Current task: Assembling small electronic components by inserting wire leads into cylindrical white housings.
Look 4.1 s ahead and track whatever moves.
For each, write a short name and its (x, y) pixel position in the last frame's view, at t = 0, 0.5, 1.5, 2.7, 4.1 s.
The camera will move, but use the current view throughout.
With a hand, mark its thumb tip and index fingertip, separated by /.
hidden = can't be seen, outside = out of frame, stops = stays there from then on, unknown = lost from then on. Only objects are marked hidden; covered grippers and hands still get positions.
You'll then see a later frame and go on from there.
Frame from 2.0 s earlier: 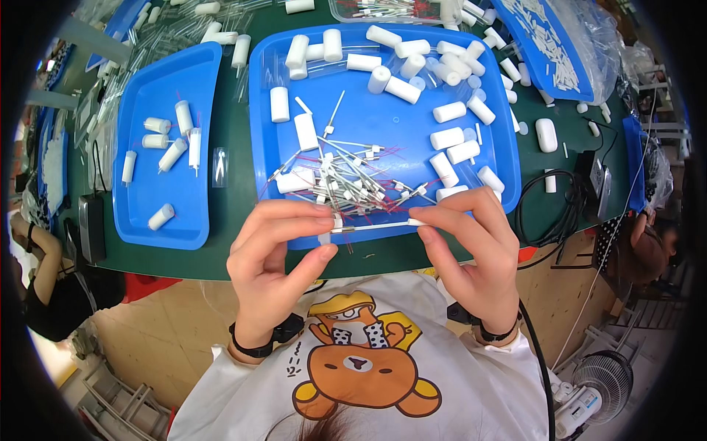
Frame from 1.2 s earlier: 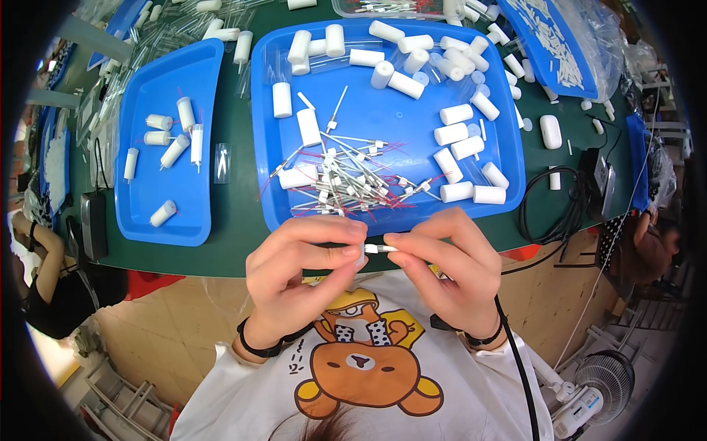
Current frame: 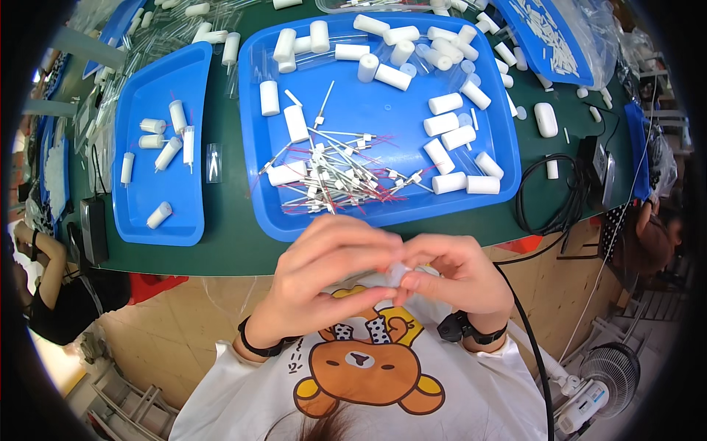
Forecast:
white stem with red wire leads: (438, 208) (479, 173) (463, 249) (425, 207) hidden
translucent round cap: (398, 272) (486, 189) (489, 224) (420, 214) (472, 190)
white cylindrical housing: (483, 185) (464, 201) (415, 240) (404, 231) (491, 180)
left hand: (386, 285)/(394, 255) (434, 230)/(447, 203) (415, 261)/(417, 204) (402, 246)/(402, 185) (400, 238)/(409, 212)
right hand: (405, 276)/(392, 267) (489, 195)/(494, 183) (502, 245)/(476, 199) (394, 229)/(415, 193) (482, 181)/(493, 171)

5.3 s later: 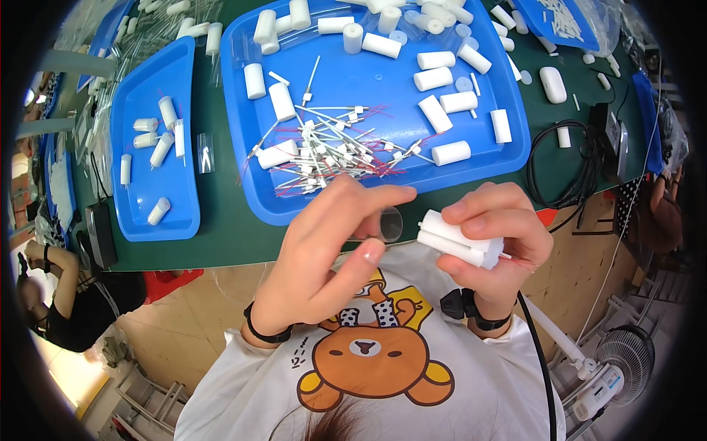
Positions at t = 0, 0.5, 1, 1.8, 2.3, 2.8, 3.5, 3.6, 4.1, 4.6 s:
white stem with red wire leads: (503, 256) (479, 249) (459, 242) (436, 211) (443, 199) (417, 203) (394, 214) (391, 220) (386, 240) (382, 253)
translucent round cap: (493, 254) (466, 249) (446, 245) (426, 216) (437, 208) (414, 209) (391, 218) (388, 224) (389, 244) (381, 262)
white cylindrical housing: (454, 237) (433, 242) (414, 249) (399, 232) (418, 239) (406, 234) (387, 240) (385, 245) (384, 262) (382, 272)
clear plastic tube: (384, 225) (389, 238) (376, 254) (383, 244) (408, 260) (401, 252) hidden hidden hidden hidden
left hand: (376, 246)/(399, 196) (391, 259)/(405, 210) (389, 267)/(385, 235) (405, 256)/(406, 214) (393, 249)/(419, 229) (387, 215)/(436, 218) (376, 229)/(412, 216) (380, 229)/(411, 213) (379, 239)/(419, 234) (383, 278)/(396, 283)
right hand: (428, 263)/(459, 224) (416, 257)/(430, 227) (401, 269)/(401, 233) (410, 242)/(447, 196) (433, 228)/(447, 197) (420, 228)/(423, 195) (394, 236)/(402, 216) (396, 240)/(402, 221) (396, 276)/(400, 248) (376, 304)/(366, 276)

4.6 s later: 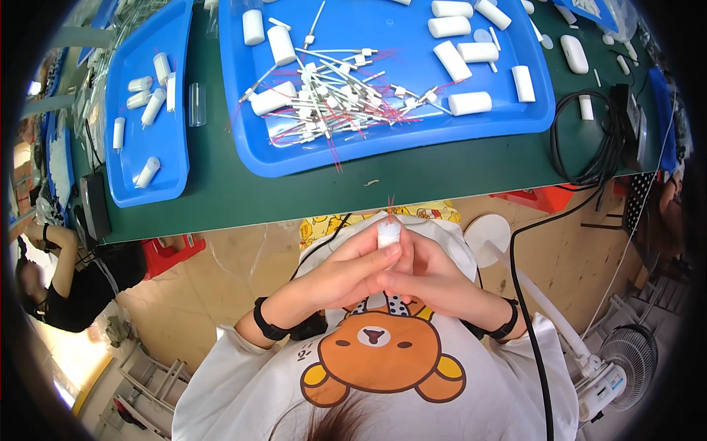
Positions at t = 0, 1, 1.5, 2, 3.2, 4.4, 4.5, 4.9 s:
translucent round cap: (389, 227) (388, 220) (385, 226) (383, 221) (374, 222) (368, 222) (368, 224) (369, 232)
white cylindrical housing: (389, 239) (387, 238) (386, 237) hidden (377, 233) (370, 231) stops
left hand: (391, 246)/(405, 252) (395, 217)/(400, 236) (386, 236)/(403, 233) (387, 229)/(398, 238) (380, 232)/(395, 239) (387, 221)/(384, 240) (387, 223)/(385, 241) (390, 228)/(389, 243)
right hand: (381, 277)/(370, 244) (366, 233)/(374, 219) (374, 249)/(369, 208) (363, 246)/(367, 211) (364, 270)/(365, 217) (352, 254)/(358, 216) stops

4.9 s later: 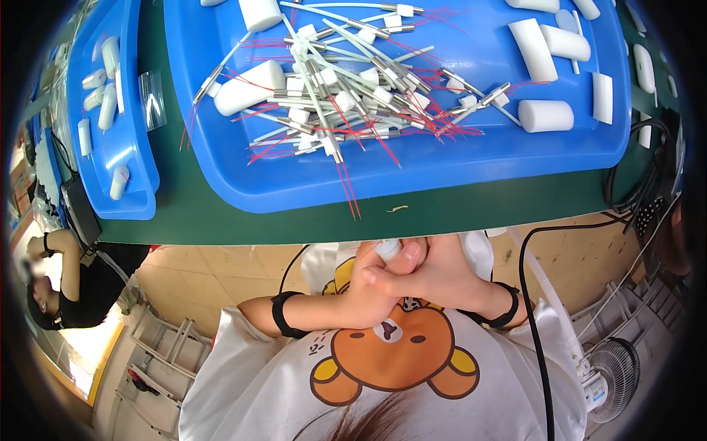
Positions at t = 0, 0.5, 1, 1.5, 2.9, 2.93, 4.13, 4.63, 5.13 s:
white stem with red wire leads: hidden hidden hidden (304, 321) (315, 335) (316, 334) hidden hidden hidden
translucent round cap: (388, 248) (387, 249) (367, 239) (294, 341) (309, 357) (310, 355) (240, 258) (115, 124) (105, 98)
white cylindrical housing: (384, 249) (378, 249) (371, 249) (299, 365) (322, 388) (323, 387) (259, 300) (112, 141) (110, 120)
clear plastic tube: hidden hidden hidden (299, 368) (322, 391) (324, 390) (261, 305) (112, 143) (110, 123)
left hand: (413, 245)/(409, 257) (409, 250)/(415, 257) (390, 246)/(391, 264) (287, 375)/(376, 355) (288, 378)/(357, 354) (287, 373)/(358, 352) (185, 293)/(271, 269) (101, 213)/(117, 156) (113, 213)/(110, 159)
right hand: (370, 280)/(378, 230) (370, 283)/(377, 238) (350, 283)/(351, 223) (347, 380)/(331, 324) (310, 396)/(299, 384) (310, 394)/(299, 382) (299, 333)/(292, 293) (298, 397)/(270, 417) unknown

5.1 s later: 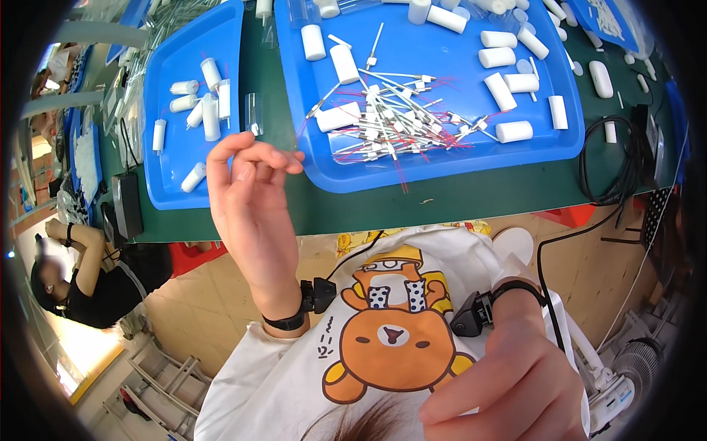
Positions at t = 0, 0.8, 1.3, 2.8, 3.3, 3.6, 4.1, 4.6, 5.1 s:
white stem with red wire leads: (473, 128) (473, 128) (479, 130) (533, 95) (587, 127) (564, 118) (582, 188) (566, 227) (576, 211)
translucent round cap: (524, 66) (524, 66) (524, 66) hidden (459, 122) (473, 145) (474, 170) (467, 168) (472, 184)
left hand: (245, 172)/(250, 135) (292, 156)/(293, 120) (327, 137)/(328, 112) (461, 152)/(473, 115) (457, 135)/(467, 107) (487, 163)/(477, 117) (488, 202)/(477, 135) (481, 196)/(468, 132) (482, 213)/(480, 143)

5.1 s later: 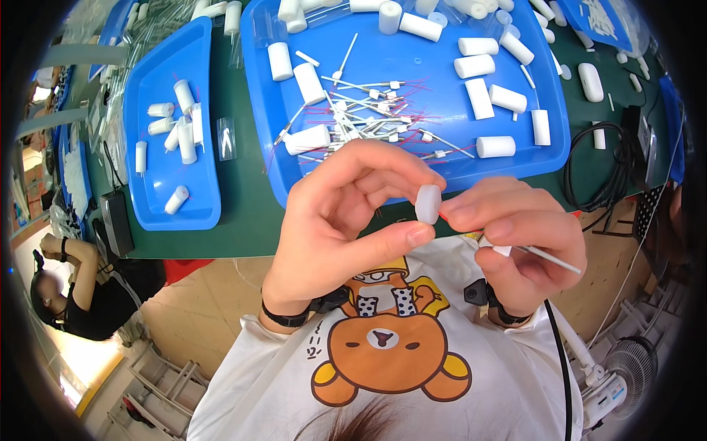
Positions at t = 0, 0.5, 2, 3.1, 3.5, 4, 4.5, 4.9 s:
white stem with red wire leads: (525, 248) (519, 241) (414, 245) (322, 222) (315, 198) (316, 198) (300, 195) (290, 196)
translucent round cap: (428, 204) (428, 221) (395, 249) (284, 225) (277, 215) (282, 217) (264, 211) (255, 212)
left hand: (425, 243)/(422, 170) (418, 254)/(423, 186) (383, 261)/(382, 232) (300, 242)/(270, 216) (299, 232)/(264, 220) (308, 236)/(269, 229) (288, 229)/(260, 221) (267, 225)/(256, 215)
right hand: (481, 253)/(499, 223) (466, 247)/(485, 217) (415, 249)/(411, 230) (363, 195)/(361, 160) (458, 115)/(463, 101) (438, 112)/(439, 89) (441, 102)/(441, 88) (425, 108)/(428, 98)

